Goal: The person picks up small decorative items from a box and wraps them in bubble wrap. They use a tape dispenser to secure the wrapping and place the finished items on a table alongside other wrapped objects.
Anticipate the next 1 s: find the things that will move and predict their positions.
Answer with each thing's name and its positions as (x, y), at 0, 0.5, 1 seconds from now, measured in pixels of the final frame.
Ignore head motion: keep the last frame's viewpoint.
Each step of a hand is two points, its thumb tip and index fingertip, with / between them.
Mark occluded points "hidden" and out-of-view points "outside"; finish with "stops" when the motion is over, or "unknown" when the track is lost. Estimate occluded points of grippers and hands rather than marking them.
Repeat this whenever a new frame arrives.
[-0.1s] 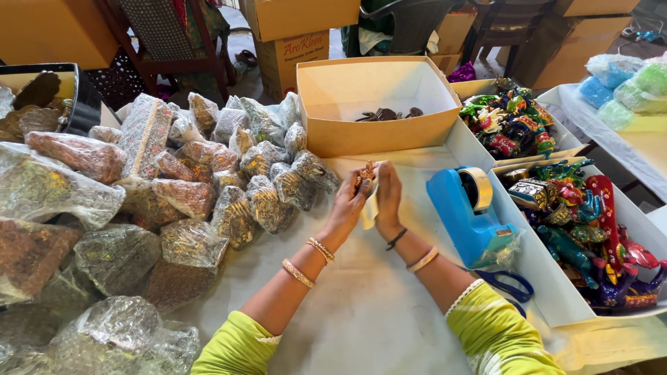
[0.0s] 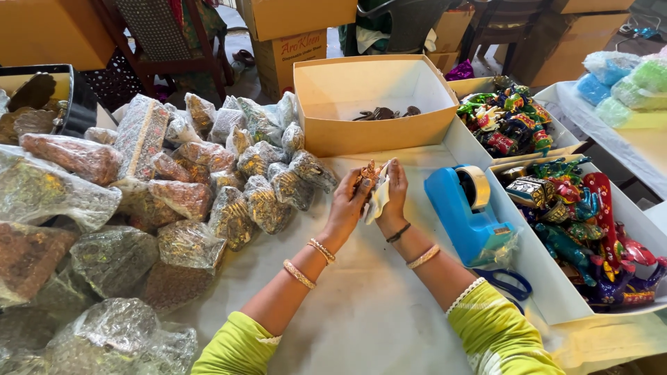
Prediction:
small copper-brown figurine: (367, 176) (370, 179) (358, 197)
white cloth: (378, 196) (368, 210) (394, 170)
left hand: (370, 182)/(370, 173) (371, 188)/(368, 171) (354, 202)/(355, 185)
right hand: (391, 165)/(381, 171) (376, 171)/(369, 171) (389, 164)/(400, 145)

